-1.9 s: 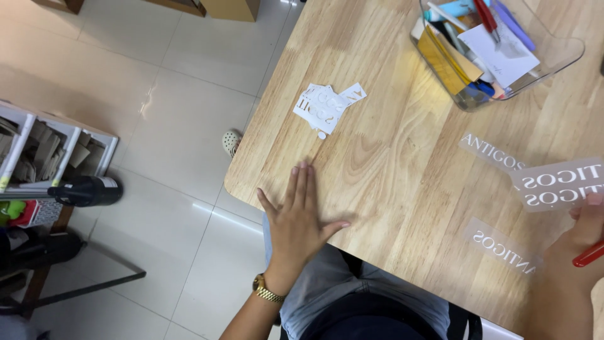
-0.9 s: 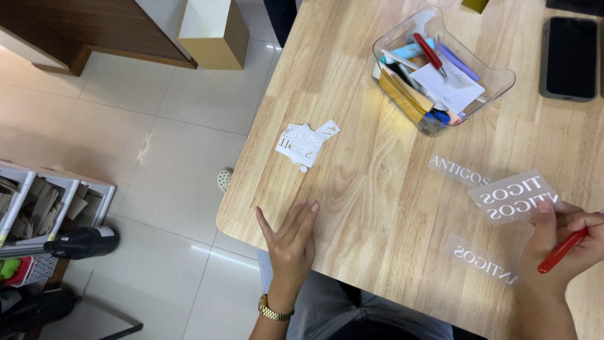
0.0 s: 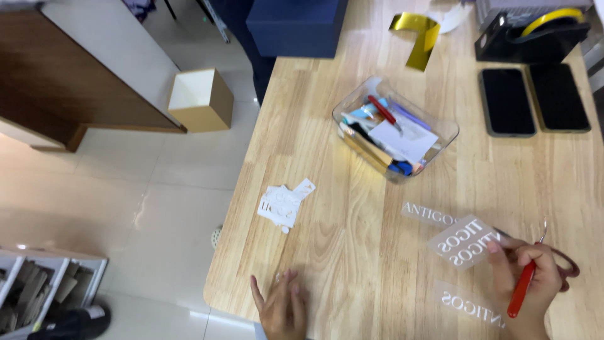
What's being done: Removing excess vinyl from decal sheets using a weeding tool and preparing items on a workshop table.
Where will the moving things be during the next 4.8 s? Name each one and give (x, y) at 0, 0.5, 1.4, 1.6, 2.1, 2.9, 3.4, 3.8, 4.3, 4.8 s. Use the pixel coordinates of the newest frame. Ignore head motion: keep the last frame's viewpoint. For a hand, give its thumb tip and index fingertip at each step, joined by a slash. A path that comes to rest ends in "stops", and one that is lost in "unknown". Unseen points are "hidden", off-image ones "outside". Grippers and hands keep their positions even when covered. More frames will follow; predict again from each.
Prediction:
left hand: (294, 287)/(289, 273) (292, 288)/(298, 273) (292, 294)/(302, 288) (292, 294)/(303, 288) (292, 294)/(302, 287) (293, 294)/(304, 288) (292, 295)/(303, 289) (292, 298)/(299, 287) stops

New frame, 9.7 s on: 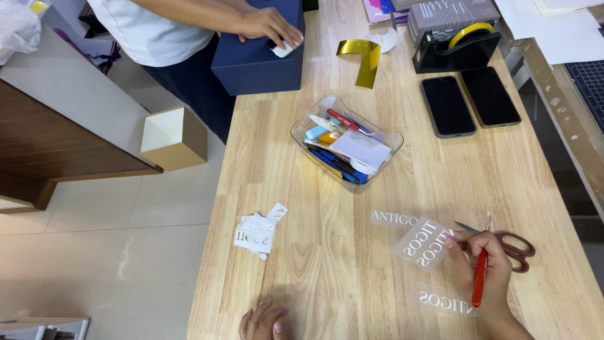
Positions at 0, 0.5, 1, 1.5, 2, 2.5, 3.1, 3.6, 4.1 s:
red-handled weeding tool: (482, 262) (483, 261) (483, 261) (491, 258) (448, 280) (409, 312) (429, 301) (438, 285) (403, 301)
clear decal sheet with two rows of white lettering: (427, 244) (427, 243) (428, 243) (432, 241) (389, 268) (352, 324) (367, 297) (379, 279) (348, 319)
left hand: (275, 323)/(286, 312) (275, 323)/(287, 313) (275, 323)/(285, 311) (275, 320)/(285, 314) (286, 330)/(286, 317) (350, 338)/(333, 310) outside/(320, 313) outside outside/(317, 311)
right hand: (450, 243)/(475, 258) (451, 242)/(475, 258) (451, 242)/(475, 258) (456, 237)/(482, 257) (411, 262)/(435, 276) (375, 312)/(401, 319) (392, 292)/(419, 302) (399, 271)/(429, 288) (371, 300)/(398, 308)

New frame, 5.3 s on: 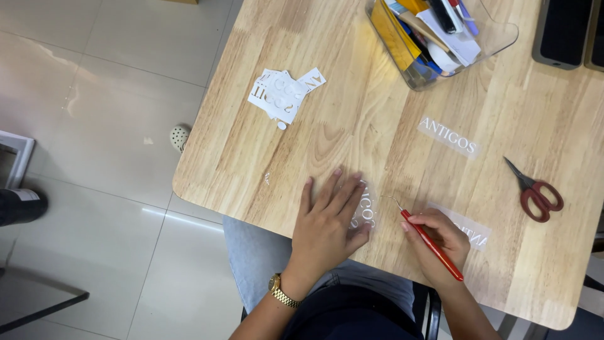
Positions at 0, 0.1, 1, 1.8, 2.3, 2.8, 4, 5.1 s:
red-handled weeding tool: (423, 235) (419, 236) (404, 241) (400, 243) (396, 243) (392, 241) (397, 256) (397, 256)
left hand: (370, 222)/(363, 186) (378, 226)/(361, 185) (377, 221)/(362, 184) (376, 221)/(362, 184) (380, 211)/(369, 178) (380, 213)/(370, 178) (382, 218)/(369, 178) (382, 218)/(368, 178)
right hand: (404, 226)/(409, 222) (399, 229)/(404, 223) (394, 239)/(395, 230) (390, 238)/(394, 233) (388, 238)/(392, 236) (383, 236)/(387, 230) (392, 246)/(394, 247) (391, 246)/(393, 248)

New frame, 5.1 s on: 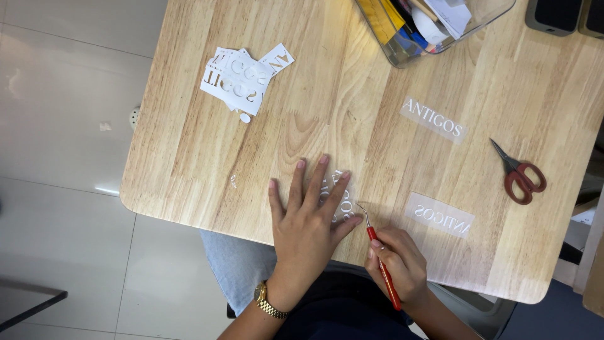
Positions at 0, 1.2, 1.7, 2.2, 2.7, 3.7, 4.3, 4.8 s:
red-handled weeding tool: (379, 255) (383, 246) (389, 257) (387, 274) (387, 227) (382, 236) (381, 227) (399, 227)
clear decal sheet with two rows of white lettering: (335, 197) (334, 197) (326, 201) (327, 207) (330, 210) (329, 208) (327, 204) (324, 204)
left hand: (363, 216)/(347, 174) (364, 215)/(346, 175) (345, 219)/(341, 195) (296, 211)/(298, 211) (260, 183)/(250, 189) (339, 221)/(328, 203) (336, 217)/(324, 199) (363, 256)/(343, 197)
right hand: (373, 245)/(376, 247) (375, 240)/(378, 240) (382, 256)/(386, 249) (380, 276)/(384, 264) (385, 231)/(386, 224) (376, 239)/(375, 230) (376, 227)/(376, 223) (396, 239)/(378, 228)

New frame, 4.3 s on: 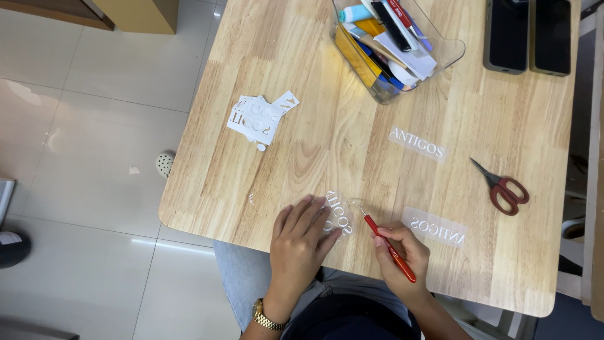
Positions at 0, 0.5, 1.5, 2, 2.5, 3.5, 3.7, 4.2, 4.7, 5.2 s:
red-handled weeding tool: (382, 239) (395, 233) (358, 247) (357, 232) (364, 239) (290, 233) (274, 230) (269, 219) (359, 207) (365, 208)
clear decal sheet with two rows of white lettering: (331, 215) (329, 217) (328, 224) (328, 225) (323, 217) (351, 188) (351, 188) (351, 188) (349, 183) (350, 182)
left hand: (340, 228)/(328, 212) (368, 267)/(345, 210) (340, 270)/(338, 232) (338, 272)/(339, 237) (351, 266)/(330, 223) (259, 237)/(260, 223) (292, 250)/(293, 239) (329, 278)/(318, 254) (295, 247)/(282, 216) (295, 254)/(296, 236)
right hand: (378, 239)/(377, 235) (394, 244)/(378, 236) (352, 255)/(353, 253) (351, 242)/(350, 237) (364, 245)/(359, 245) (290, 249)/(294, 246) (260, 248)/(263, 231) (269, 222)/(287, 244) (338, 210)/(340, 209) (347, 210)/(350, 214)

